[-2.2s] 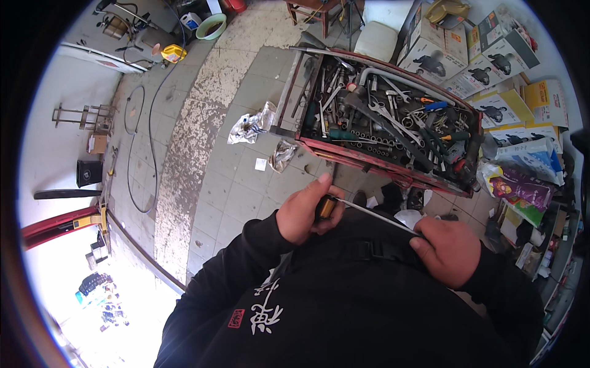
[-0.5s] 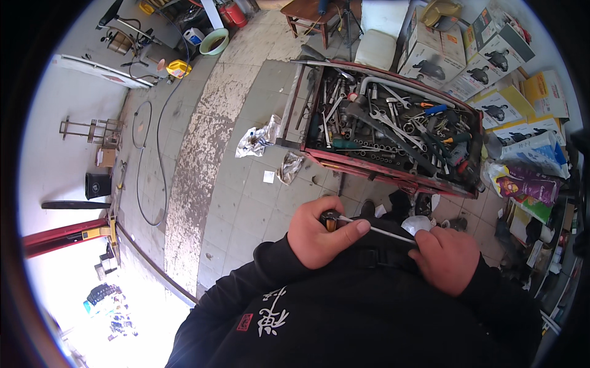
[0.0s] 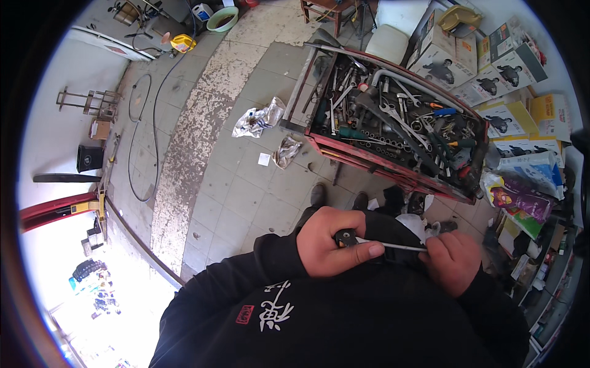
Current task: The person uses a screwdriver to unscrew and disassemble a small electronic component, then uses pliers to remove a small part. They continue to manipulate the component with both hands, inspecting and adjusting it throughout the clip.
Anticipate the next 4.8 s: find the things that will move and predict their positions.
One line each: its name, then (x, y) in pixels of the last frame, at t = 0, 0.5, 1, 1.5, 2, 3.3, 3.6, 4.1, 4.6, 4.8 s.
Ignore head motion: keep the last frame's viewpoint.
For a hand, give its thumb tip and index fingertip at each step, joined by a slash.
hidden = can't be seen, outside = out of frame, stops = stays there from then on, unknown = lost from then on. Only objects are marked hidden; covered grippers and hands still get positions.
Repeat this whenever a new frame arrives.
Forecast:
small black and copper electronic component: (346, 239) (298, 186) (309, 160) (334, 154) (329, 121) (267, 174) (271, 171) (290, 182) (302, 186) (313, 195)
long silver-shaft screwdriver: (410, 247) (438, 167) hidden hidden hidden hidden hidden hidden hidden hidden
orange-handled screwdriver: (438, 106) (438, 106) (438, 106) (438, 106) (466, 137) (368, 163) (371, 164) (385, 184) (398, 181) (407, 189)
left hand: (377, 250)/(351, 245) (316, 188)/(311, 192) (325, 160)/(322, 164) (349, 153)/(346, 157) (349, 123)/(342, 125) (290, 177)/(282, 167) (296, 174)/(286, 167) (301, 190)/(295, 184) (316, 182)/(300, 186) (323, 187)/(306, 191)
right hand: (420, 258)/(430, 246) (437, 176)/(444, 171) (429, 132)/(431, 127) (452, 134)/(455, 134) (497, 87)/(493, 91) (365, 182)/(358, 170) (370, 181)/(363, 171) (385, 203)/(375, 193) (396, 199)/(385, 178) (399, 204)/(402, 195)

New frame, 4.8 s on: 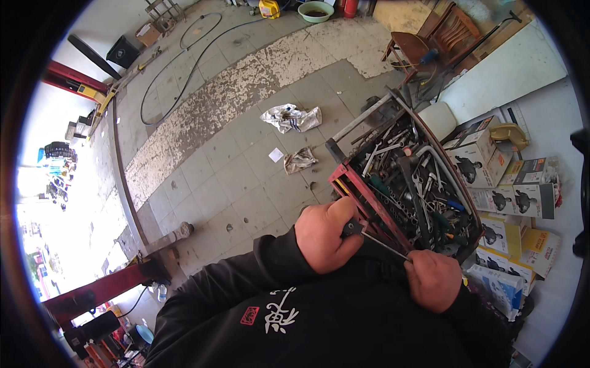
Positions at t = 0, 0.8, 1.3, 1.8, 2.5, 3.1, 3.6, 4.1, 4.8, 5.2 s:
small black and copper electronic component: (353, 228) (353, 234) (351, 229) (357, 239) (355, 246) (355, 249) (351, 231) (345, 191) (336, 186) (335, 188)
orange-handled screwdriver: (400, 254) (391, 249) (395, 242) (417, 242) (418, 252) (424, 244) (434, 226) (448, 218) (465, 224) hidden
left hand: (363, 226)/(350, 222) (358, 236)/(350, 228) (352, 236)/(350, 224) (361, 246)/(355, 238) (359, 254)/(353, 247) (357, 256)/(349, 251) (362, 241)/(351, 237) (337, 169)/(353, 197) (327, 164)/(345, 188) (328, 168)/(343, 191)
right hand: (405, 266)/(413, 261) (400, 272)/(412, 274) (399, 268)/(411, 269) (415, 271)/(429, 270) (413, 280)/(425, 280) (416, 278)/(427, 277) (416, 266)/(428, 266) (439, 230)/(442, 231) (449, 235)/(453, 236) (439, 228)/(444, 222)

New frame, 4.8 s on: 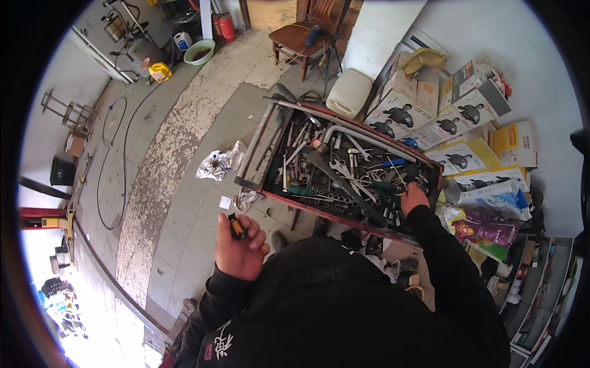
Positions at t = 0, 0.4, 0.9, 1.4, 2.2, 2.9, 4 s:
small black and copper electronic component: (237, 227) (242, 228) (255, 224) (225, 228) (162, 235) (184, 233) (177, 217)
green-handled pliers: (382, 187) (381, 188) hidden hidden (226, 251) (244, 244) (241, 227)
left hand: (220, 213)/(245, 225) (228, 214)/(250, 226) (241, 218)/(261, 225) (206, 243)/(229, 247) (139, 238)/(165, 223) (160, 230)/(186, 220) (155, 220)/(179, 203)
right hand: (404, 193)/(409, 191) (391, 192)/(392, 184) (390, 203)/(397, 179) (280, 186)/(280, 174) (245, 289)/(239, 277) (261, 282)/(261, 277) (264, 257)/(256, 251)

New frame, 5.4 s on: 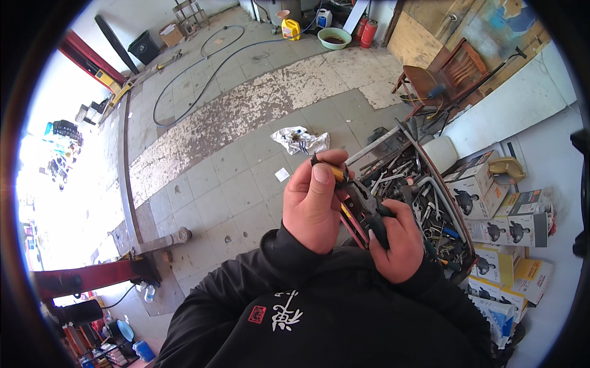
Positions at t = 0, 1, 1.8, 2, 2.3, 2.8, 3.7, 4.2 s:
small black and copper electronic component: (333, 171) (338, 184) (344, 193) (343, 196) (343, 195) (360, 209) (356, 223) (387, 220)
green-handled pliers: (372, 212) (375, 225) (402, 217) (403, 222) (412, 225) (416, 256) hidden hidden
left hand: (316, 165)/(339, 154) (321, 186)/(348, 163) (341, 208)/(361, 183) (315, 171)/(364, 188) (344, 207)/(350, 189) (357, 194)/(367, 207) (354, 214)/(362, 222) (390, 212)/(387, 221)
right hand: (378, 238)/(378, 215) (372, 242)/(380, 230) (393, 247)/(397, 236) (398, 247)/(401, 233) (405, 241)/(411, 229) (417, 274)/(424, 269) (381, 215)/(384, 209) (444, 273)/(446, 263)

